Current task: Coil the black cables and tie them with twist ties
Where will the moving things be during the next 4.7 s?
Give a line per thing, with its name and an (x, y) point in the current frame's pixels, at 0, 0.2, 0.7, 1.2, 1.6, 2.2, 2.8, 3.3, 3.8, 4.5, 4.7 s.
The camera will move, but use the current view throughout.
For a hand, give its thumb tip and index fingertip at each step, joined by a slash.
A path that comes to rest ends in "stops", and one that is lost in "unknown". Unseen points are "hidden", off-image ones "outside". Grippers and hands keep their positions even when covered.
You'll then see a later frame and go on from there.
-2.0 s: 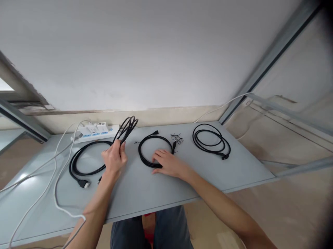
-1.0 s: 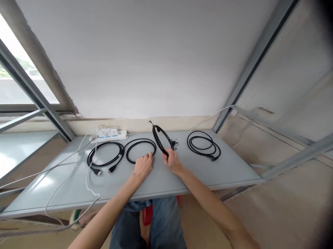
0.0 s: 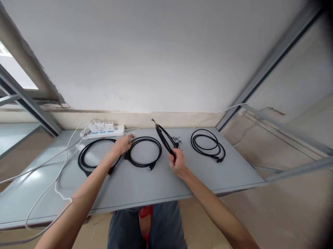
thin coiled black cable: (144, 152) (147, 153) (142, 146) (137, 145) stops
thick coiled black cable: (167, 141) (169, 138) (165, 141) (150, 146) (143, 146) (141, 145) (139, 143) (137, 145) stops
left hand: (130, 142)/(134, 137) (133, 144)/(135, 142) (130, 141)/(131, 140) (133, 172)/(143, 166) (123, 166)/(130, 153) (153, 155)/(148, 156) (147, 150)/(147, 152) (145, 150)/(146, 150) stops
right hand: (169, 154)/(169, 152) (172, 151)/(173, 150) (169, 155)/(167, 153) (147, 161)/(146, 159) (133, 154)/(130, 151) (157, 146)/(161, 159) (150, 143)/(152, 153) (150, 144)/(151, 151) (147, 149)/(148, 152) (150, 148)/(151, 155) (150, 146)/(147, 154)

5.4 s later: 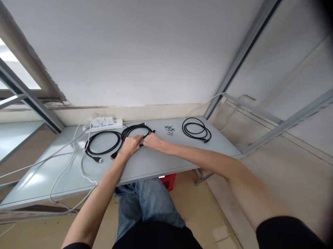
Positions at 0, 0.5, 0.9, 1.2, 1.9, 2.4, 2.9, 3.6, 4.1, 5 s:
black twist tie: (144, 138) (145, 136) (144, 136) (147, 135) (144, 130) (142, 132) (145, 131) (156, 121) (166, 126) hidden
left hand: (142, 139)/(143, 137) (140, 139)/(143, 135) (140, 139)/(143, 136) (139, 139)/(143, 136) (140, 135)/(142, 132) (140, 134)/(141, 134) (140, 135)/(143, 130) (139, 137)/(139, 134) (141, 139)/(137, 144) unknown
right hand: (145, 145)/(145, 150) (148, 134)/(144, 138) (144, 136)/(144, 138) (145, 140)/(147, 142) (143, 129)/(148, 137) (142, 132)/(141, 134) (143, 131)/(144, 132) (158, 121)/(157, 124) (167, 126)/(167, 127) (153, 125)/(154, 117)

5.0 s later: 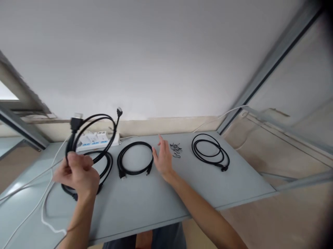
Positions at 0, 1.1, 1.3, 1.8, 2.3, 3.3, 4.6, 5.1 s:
right hand: (155, 148)/(157, 138) (155, 144)/(161, 155) (158, 143)/(162, 153) (151, 150)/(154, 156) (147, 154)/(154, 161) (148, 152)/(145, 160) (146, 157)/(148, 161) (148, 151)/(145, 160)

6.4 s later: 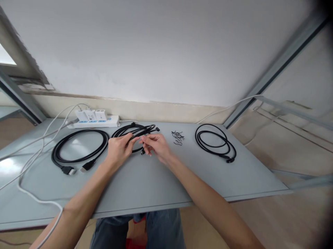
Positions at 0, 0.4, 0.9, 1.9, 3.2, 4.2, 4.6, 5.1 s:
thick coiled black cable: (132, 133) (132, 134) (132, 132) (132, 133) (133, 135) (166, 162) stops
black twist tie: (143, 136) (147, 134) (148, 132) (143, 135) (188, 117) (180, 129) hidden hidden
left hand: (136, 137)/(129, 146) (136, 136)/(130, 144) (137, 136)/(130, 146) (138, 137)/(131, 147) (142, 141)/(132, 149) (172, 192)/(168, 178) (148, 149)/(152, 128) (147, 145)/(156, 129)
right hand: (141, 136)/(140, 144) (144, 133)/(148, 143) (148, 129)/(147, 138) (143, 135)/(142, 141) (187, 118)/(183, 125) (182, 129)/(179, 128) (194, 125)/(200, 112) (199, 125)/(204, 114)

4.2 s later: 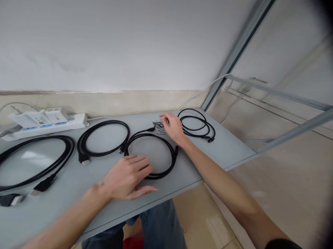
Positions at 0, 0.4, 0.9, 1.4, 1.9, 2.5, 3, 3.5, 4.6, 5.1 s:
left hand: (157, 188)/(153, 172) (121, 147)/(120, 119) (120, 143)/(124, 120) (98, 140)/(107, 125) (80, 139)/(104, 126) (68, 142)/(90, 127) (75, 147)/(94, 142) (75, 139)/(85, 116) (89, 137)/(82, 113) (112, 154)/(121, 144)
right hand: (162, 118)/(159, 118) (173, 111)/(177, 96) (178, 110)/(181, 97) (170, 111)/(172, 99) (172, 118)/(175, 105) (171, 120)/(173, 106) (172, 126)/(166, 113) (168, 116)/(166, 113) (170, 122)/(164, 123) (169, 118)/(164, 116)

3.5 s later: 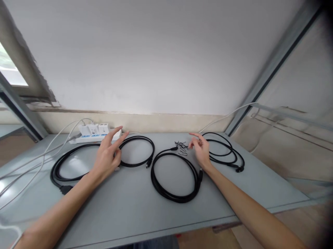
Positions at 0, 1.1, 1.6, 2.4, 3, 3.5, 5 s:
thin coiled black cable: (135, 151) (135, 151) (135, 151) (135, 151) (129, 152) (141, 128) (140, 147)
bent black twist tie: hidden hidden hidden (183, 144) (183, 144) (185, 143) (162, 146)
left hand: (118, 148)/(129, 132) (127, 148)/(128, 129) (139, 167)/(146, 159) (145, 150)/(144, 153) (149, 148)/(148, 150) (143, 125)/(139, 134) (150, 157)/(148, 162)
right hand: (192, 138)/(189, 135) (193, 144)/(187, 144) (191, 140)/(186, 137) (190, 140)/(184, 142) (190, 142)/(184, 144) (191, 142)/(186, 144) (164, 147)/(165, 153)

